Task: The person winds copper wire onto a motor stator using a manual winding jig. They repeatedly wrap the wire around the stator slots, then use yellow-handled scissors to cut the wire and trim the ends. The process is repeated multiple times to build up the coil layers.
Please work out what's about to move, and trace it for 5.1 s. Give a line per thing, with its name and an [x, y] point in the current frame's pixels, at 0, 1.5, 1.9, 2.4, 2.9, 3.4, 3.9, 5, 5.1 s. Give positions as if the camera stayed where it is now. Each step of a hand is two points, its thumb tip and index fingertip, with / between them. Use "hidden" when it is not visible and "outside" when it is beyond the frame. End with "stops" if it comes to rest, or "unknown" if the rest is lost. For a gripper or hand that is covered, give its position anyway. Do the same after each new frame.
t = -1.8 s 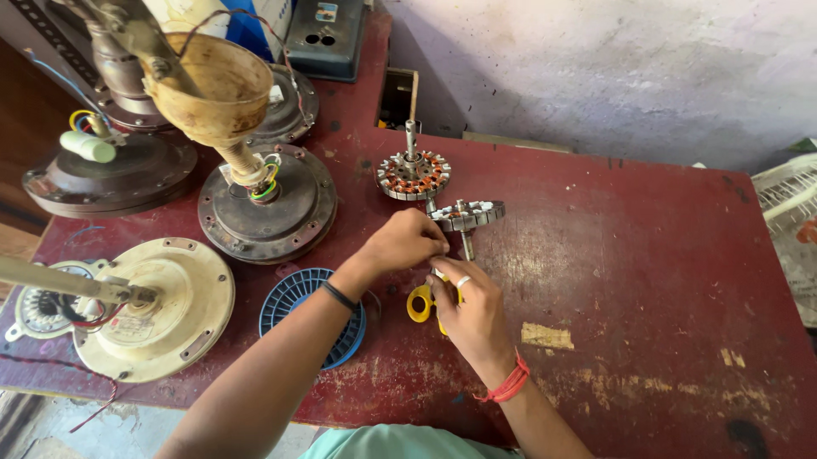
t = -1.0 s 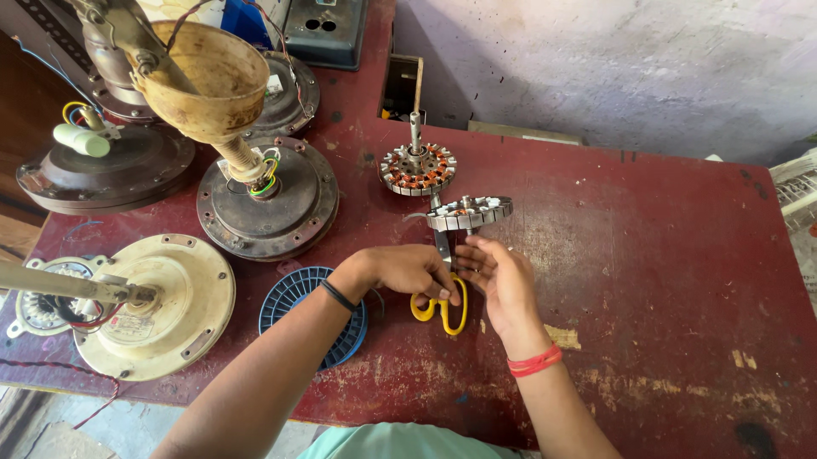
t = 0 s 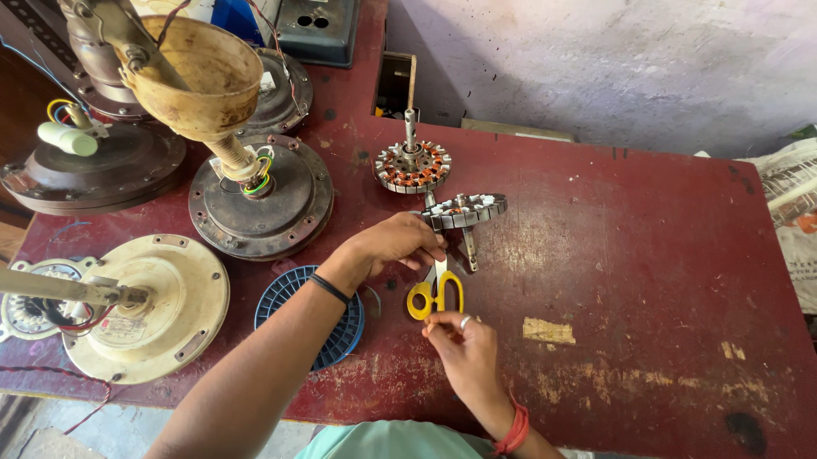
thin copper wire strand: [431, 300] [434, 225] [436, 239] [449, 238] [460, 250] [441, 257] [412, 293] [416, 301] [416, 301]
left hand: [441, 241]/[442, 252] [431, 227]/[437, 231] [429, 224]/[434, 235] [422, 211]/[425, 223] [451, 249]/[464, 252] [431, 288]/[439, 287] [429, 227]/[437, 235] [426, 242]/[438, 243] [428, 229]/[438, 235]
right hand: [430, 327]/[426, 321] [484, 210]/[483, 192] [484, 223]/[499, 193] [478, 251]/[473, 246] [471, 242]/[472, 224] [449, 231]/[441, 227] [418, 302]/[411, 299] [413, 341]/[411, 334] [411, 335]/[410, 331]

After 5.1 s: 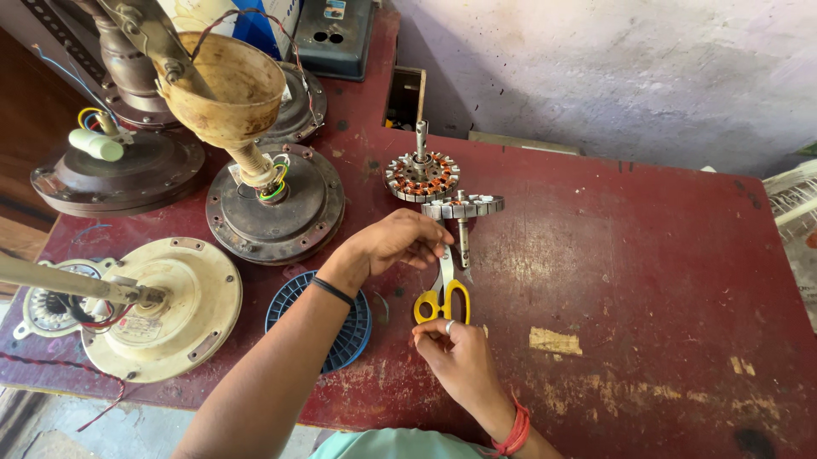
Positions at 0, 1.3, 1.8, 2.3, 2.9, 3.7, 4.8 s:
blue spool of copper wire: [319, 321] [319, 321] [319, 321] [319, 321] [335, 316] [400, 246] [331, 249]
thin copper wire strand: [424, 306] [440, 258] [436, 299] [459, 327] [374, 359] [377, 290] [393, 287]
left hand: [438, 236]/[447, 241] [427, 295]/[439, 302] [415, 283]/[429, 273] [398, 271]/[387, 263] [345, 331]/[330, 260] [379, 239]/[356, 202] [376, 278]/[331, 194]
right hand: [418, 339]/[418, 335] [452, 224]/[443, 224] [451, 319]/[444, 316] [469, 324]/[471, 310] [370, 371]/[388, 353] [401, 295]/[388, 295] [409, 297]/[404, 294]

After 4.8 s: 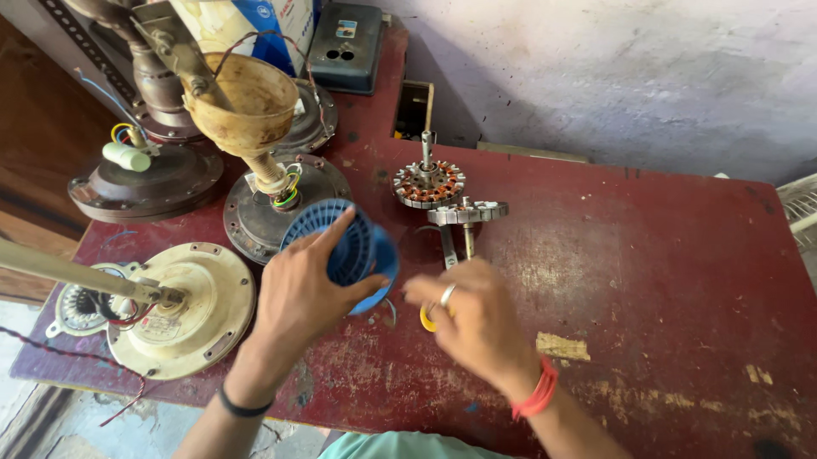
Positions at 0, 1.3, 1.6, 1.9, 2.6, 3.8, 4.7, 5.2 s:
blue spool of copper wire: [345, 255] [329, 323] stops
thin copper wire strand: [402, 291] [445, 252] [467, 265] [472, 295] [451, 269] [482, 289] [441, 322] [428, 337]
left hand: [387, 282]/[345, 202] [439, 219]/[451, 226] [469, 246]/[482, 257] [458, 294]/[464, 305] [440, 265]/[451, 268] [460, 290]/[470, 298] [449, 228]/[452, 244] [450, 232]/[458, 243]
right hand: [418, 300]/[413, 297] [446, 295]/[446, 266] [470, 288]/[468, 274] [500, 269]/[493, 262] [463, 270]/[457, 262] [496, 280]/[489, 274] [446, 345]/[439, 338] [425, 360]/[426, 348]

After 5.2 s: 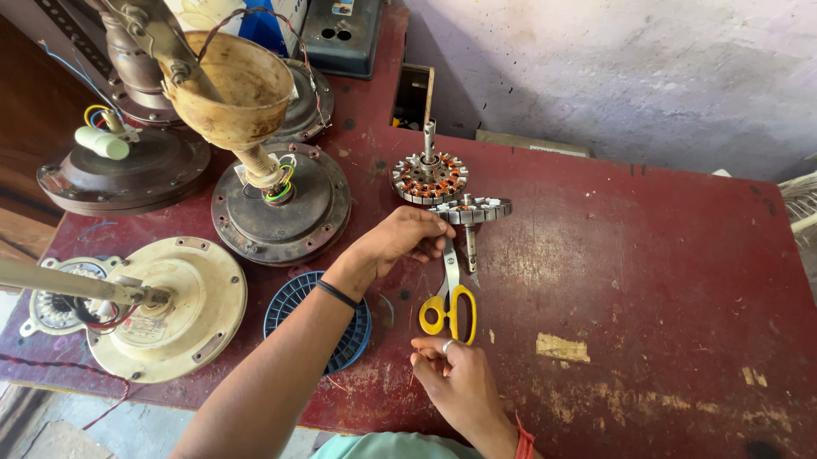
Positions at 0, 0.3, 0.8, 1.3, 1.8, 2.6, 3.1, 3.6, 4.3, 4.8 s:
thin copper wire strand: [419, 334] [421, 324] [464, 251] [465, 251] [460, 273] [449, 253] [443, 281] [447, 307] [463, 244] [458, 246]
left hand: [443, 224]/[451, 235] [448, 217]/[458, 223] [459, 281]/[475, 287] [453, 238]/[456, 245] [448, 236]/[458, 247] [448, 255]/[437, 261] [452, 227]/[456, 200] [451, 234]/[457, 197] [451, 228]/[464, 200] [447, 228]/[457, 203]
right hand: [416, 358]/[417, 344] [425, 337]/[421, 328] [470, 232]/[465, 235] [474, 261]/[468, 253] [469, 295]/[459, 294] [462, 226]/[454, 230] [451, 284]/[445, 283] [461, 327]/[456, 324] [466, 247]/[474, 243] [461, 249]/[472, 241]

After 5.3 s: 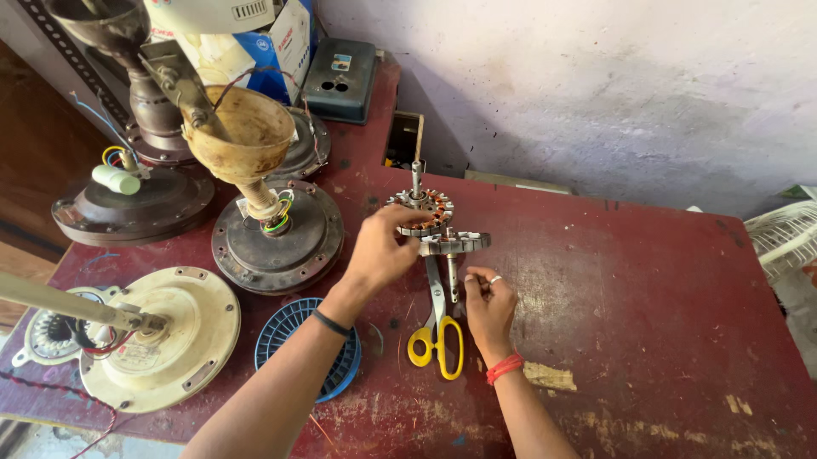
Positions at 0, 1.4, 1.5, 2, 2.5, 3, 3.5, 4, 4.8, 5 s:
blue spool of copper wire: [308, 349] [353, 280] [365, 282] [390, 289] [401, 324] [372, 345] [344, 275] [321, 310] [337, 346] [333, 341]
thin copper wire strand: [465, 274] hidden hidden [371, 340] [424, 262] [399, 281] [372, 322] [371, 315] [400, 290] [407, 284]
left hand: [416, 239]/[430, 214] [345, 280]/[318, 257] [351, 277]/[328, 259] [379, 280]/[345, 251] [353, 283]/[378, 254] [326, 292]/[356, 266] [376, 276]/[320, 237] [367, 306]/[328, 268] [414, 275]/[384, 266] [428, 260]/[400, 264]
right hand: [469, 277]/[467, 269] [348, 384]/[368, 333] [354, 372]/[377, 319] [374, 349]/[366, 352] [429, 261]/[419, 261] [401, 286]/[390, 290] [369, 337]/[363, 316] [372, 322]/[376, 310] [366, 372]/[365, 341] [367, 375]/[369, 346]

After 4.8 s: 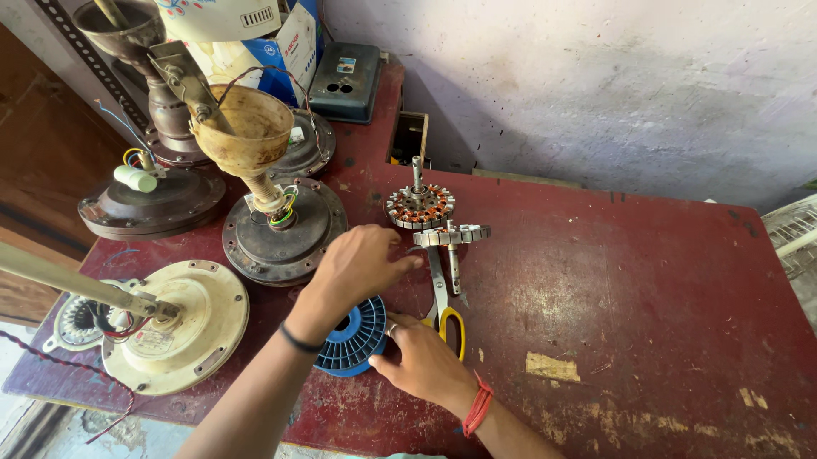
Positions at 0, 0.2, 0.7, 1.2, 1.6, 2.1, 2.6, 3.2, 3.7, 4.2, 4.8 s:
thin copper wire strand: [405, 280] [412, 274] [429, 260] [424, 252] [422, 249] [425, 241] [423, 237] [445, 262] [437, 273] [426, 293] [422, 313]
left hand: [417, 263]/[389, 255] [433, 250]/[406, 255] [430, 263]/[427, 260] [423, 252]/[423, 249] [424, 248]/[421, 244] [425, 240]/[420, 240] [424, 232]/[418, 237] [448, 265]/[446, 265] [427, 301]/[432, 302] [430, 273]/[434, 279] [428, 255]/[429, 274]
right hand: [370, 359]/[370, 328] [371, 362]/[374, 334] [373, 363]/[379, 327] [371, 367]/[379, 334] [372, 366]/[379, 337] [370, 371]/[377, 335] [400, 344]/[392, 331] [457, 267]/[455, 231] [447, 264]/[441, 258] [437, 309]/[432, 306] [416, 340]/[415, 338]

